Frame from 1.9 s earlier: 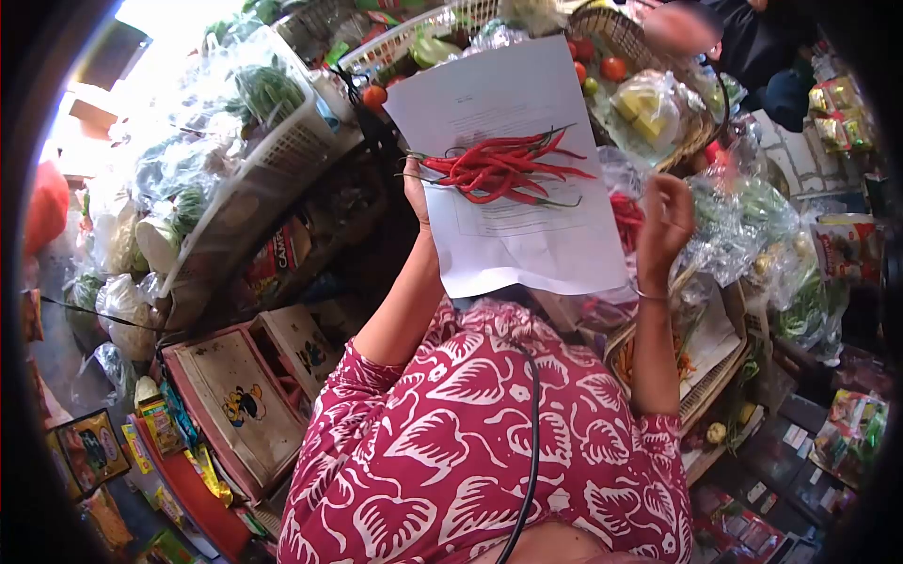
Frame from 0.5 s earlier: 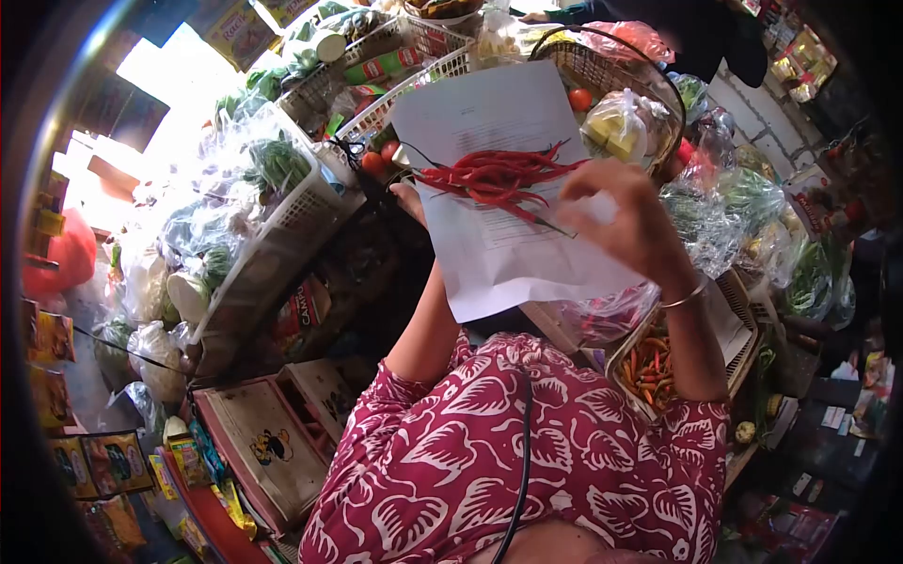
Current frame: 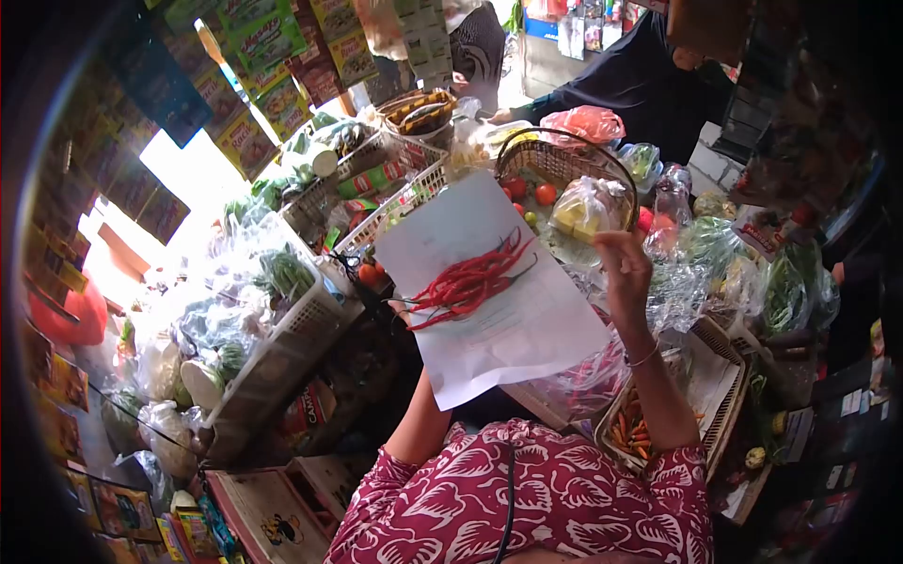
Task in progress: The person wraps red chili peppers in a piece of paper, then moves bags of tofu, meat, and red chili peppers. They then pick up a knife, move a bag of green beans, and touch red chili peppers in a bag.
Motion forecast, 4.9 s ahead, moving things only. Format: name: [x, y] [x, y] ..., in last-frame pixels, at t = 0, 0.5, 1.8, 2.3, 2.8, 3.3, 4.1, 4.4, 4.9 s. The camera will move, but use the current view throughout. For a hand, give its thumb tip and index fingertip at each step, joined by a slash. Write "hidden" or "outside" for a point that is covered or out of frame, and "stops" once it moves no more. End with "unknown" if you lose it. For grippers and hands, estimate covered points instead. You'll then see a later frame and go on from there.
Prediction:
white paper sheet: [487, 289] [497, 233] [463, 281] [421, 289] [436, 283] [495, 253] [450, 176] [439, 177] [446, 280]
bunch of red chili peppers: [468, 282] [445, 284] hidden hidden hidden hidden hidden hidden hidden
thin rubber band: hidden hidden hidden hidden hidden [489, 207] [456, 208] hidden hidden
left hand: [417, 303]/[464, 272] [447, 288]/[477, 239] [435, 270]/[466, 270] [390, 276]/[402, 263] [403, 262]/[418, 246] [452, 229]/[473, 213] [410, 182]/[419, 181] [406, 188]/[417, 184] [431, 255]/[438, 241]
right hand: [584, 256]/[584, 245] [526, 286]/[530, 263] [465, 269]/[452, 241] [490, 204]/[487, 203] [529, 201]/[532, 198] [501, 200]/[502, 201] [464, 212]/[486, 168] [453, 211]/[453, 164] [461, 259]/[471, 211]

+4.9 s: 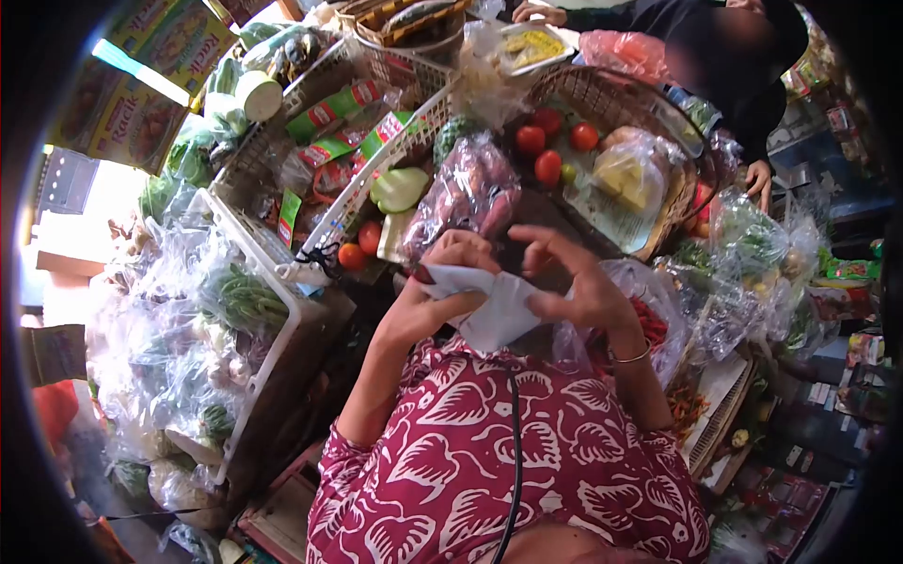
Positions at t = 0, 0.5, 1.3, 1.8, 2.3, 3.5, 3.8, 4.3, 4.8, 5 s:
white paper sheet: [490, 302] [513, 259] [501, 275] stops
bag of yellow tofu: [632, 172] [632, 172] [623, 184] [589, 256] [553, 299] stops
bag of pink meat: [631, 138] [631, 138] [631, 138] [631, 138] [636, 157] [546, 206] stops
empty clear plastic bag: [713, 310] [713, 310] [713, 310] [713, 310] [713, 310] [713, 310] [713, 310] [713, 310] [714, 311] [728, 286]
left hand: [483, 294]/[491, 268] [520, 292]/[529, 246] [526, 314]/[539, 275] [508, 309]/[519, 269] [509, 313]/[522, 280] [393, 290]/[398, 266] [287, 275]/[281, 250] [327, 272]/[329, 245] [456, 322]/[465, 297] [503, 366]/[514, 341]
right hand: [525, 294]/[535, 207] [521, 286]/[550, 249] [645, 162]/[639, 158] [632, 245]/[617, 239] [651, 147]/[649, 133] [552, 250]/[555, 228] [557, 273]/[561, 248] [693, 320]/[692, 311] [729, 311]/[731, 301] [758, 251]/[755, 237]

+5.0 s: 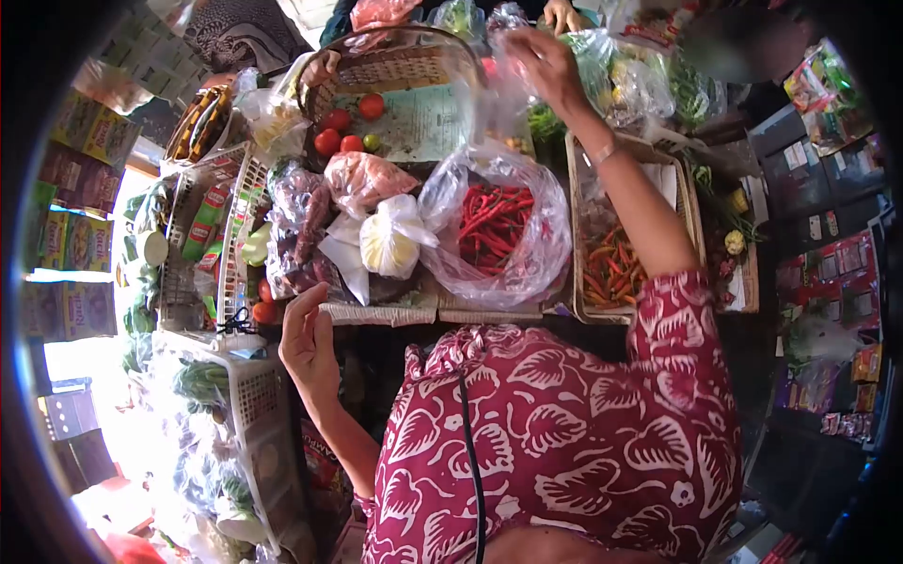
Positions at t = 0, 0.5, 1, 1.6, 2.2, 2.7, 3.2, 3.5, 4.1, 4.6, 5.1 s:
empty clear plastic bag: [497, 102] [510, 89] stops
left hand: [322, 309]/[318, 286] [427, 438]/[635, 301] unknown
right hand: [510, 50]/[502, 44] [619, 153]/[613, 147] [634, 187]/[636, 173] [629, 186]/[630, 173] [628, 188]/[629, 174] [628, 188]/[630, 173] [625, 189]/[627, 173] [638, 183]/[639, 165] [627, 191]/[626, 178] [630, 179]/[626, 164] [615, 182]/[608, 168]

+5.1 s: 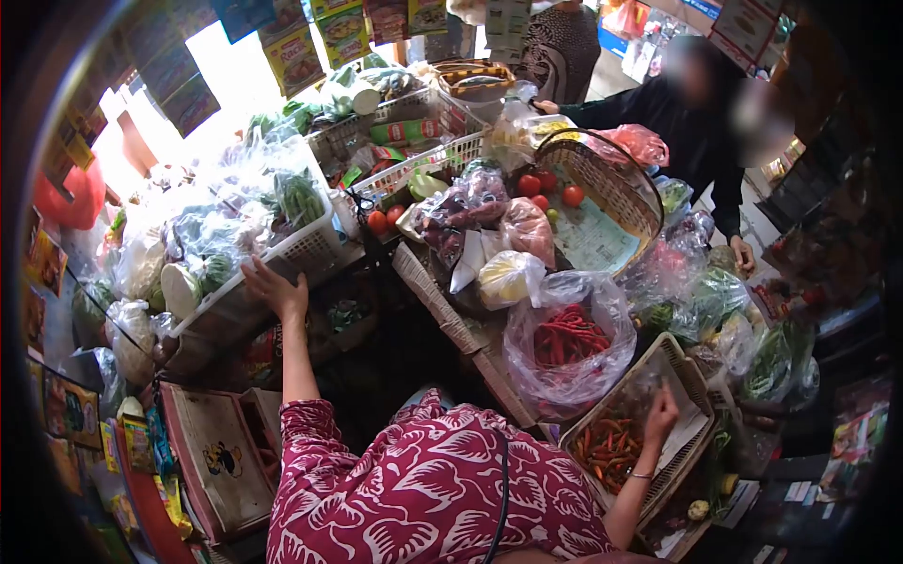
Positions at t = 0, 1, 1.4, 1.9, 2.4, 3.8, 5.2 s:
single green bean: hidden hidden [692, 319] [579, 248] [665, 290] [531, 287] [518, 335]
right hand: [664, 389]/[668, 377] [689, 386]/[691, 375] [671, 345]/[668, 336] [609, 293]/[610, 286] [683, 378]/[678, 368] [612, 400]/[619, 399] [615, 404]/[626, 401]

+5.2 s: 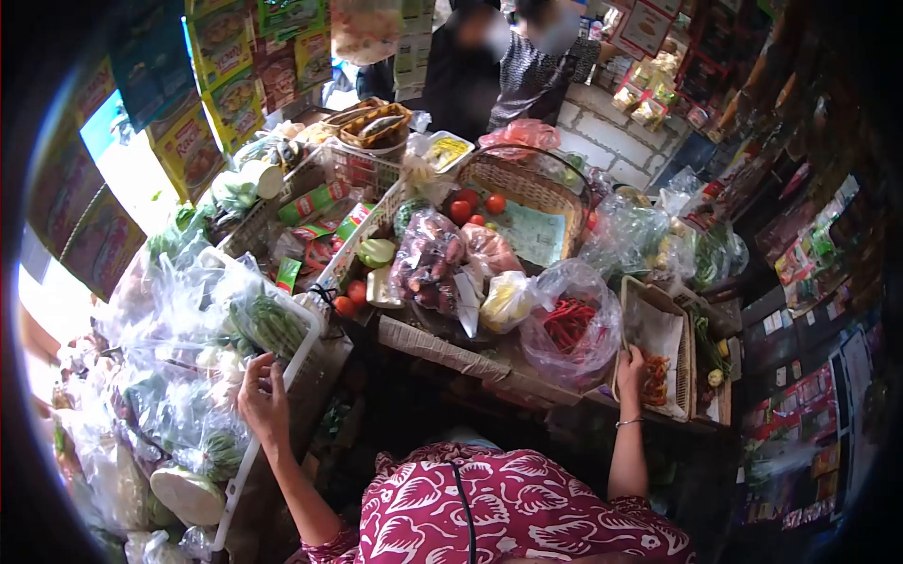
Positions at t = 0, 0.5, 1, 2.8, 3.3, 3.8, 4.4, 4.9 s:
single green bean: [624, 331] [628, 328] [643, 320] hidden [641, 333] [639, 351] stops
small knife: hidden hidden hidden hidden hidden [737, 286] [732, 303] [789, 253]
left hand: [273, 364]/[268, 355] [276, 364]/[271, 355] [278, 363]/[272, 353] [241, 384]/[240, 449] [442, 342]/[376, 240] [585, 447]/[559, 433] [477, 361]/[460, 345] [467, 349]/[452, 327]
right hand: [630, 345]/[634, 339] [627, 343]/[628, 339] [641, 340]/[644, 333] [629, 340]/[630, 334] [653, 342]/[661, 338] [734, 299]/[739, 298] [730, 285]/[733, 284] [780, 243]/[790, 245]

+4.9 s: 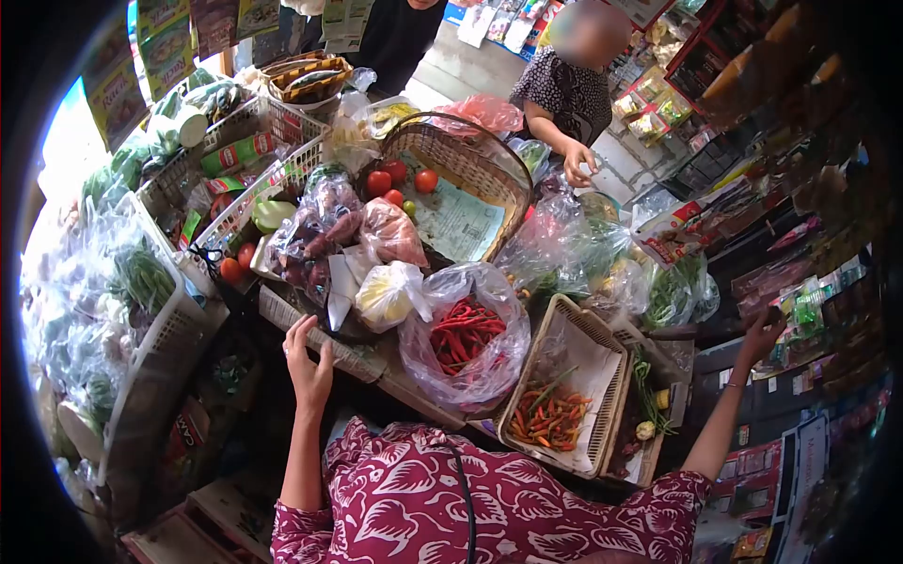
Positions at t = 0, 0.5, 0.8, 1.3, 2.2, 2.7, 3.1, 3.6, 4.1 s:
small knife: [769, 317] [627, 270] [582, 202] [561, 159] [659, 80] hidden hidden hidden hidden
left hand: [326, 343]/[312, 315] [299, 306]/[256, 266] [324, 322]/[288, 284] [324, 310]/[301, 284] stops
right hand: [762, 303]/[773, 308] [621, 266]/[633, 258] [589, 210]/[600, 200] [556, 155]/[563, 144] [552, 208]/[556, 203] [546, 256]/[545, 255] [541, 257]/[540, 260] [535, 255]/[536, 255] [533, 256]/[534, 257]

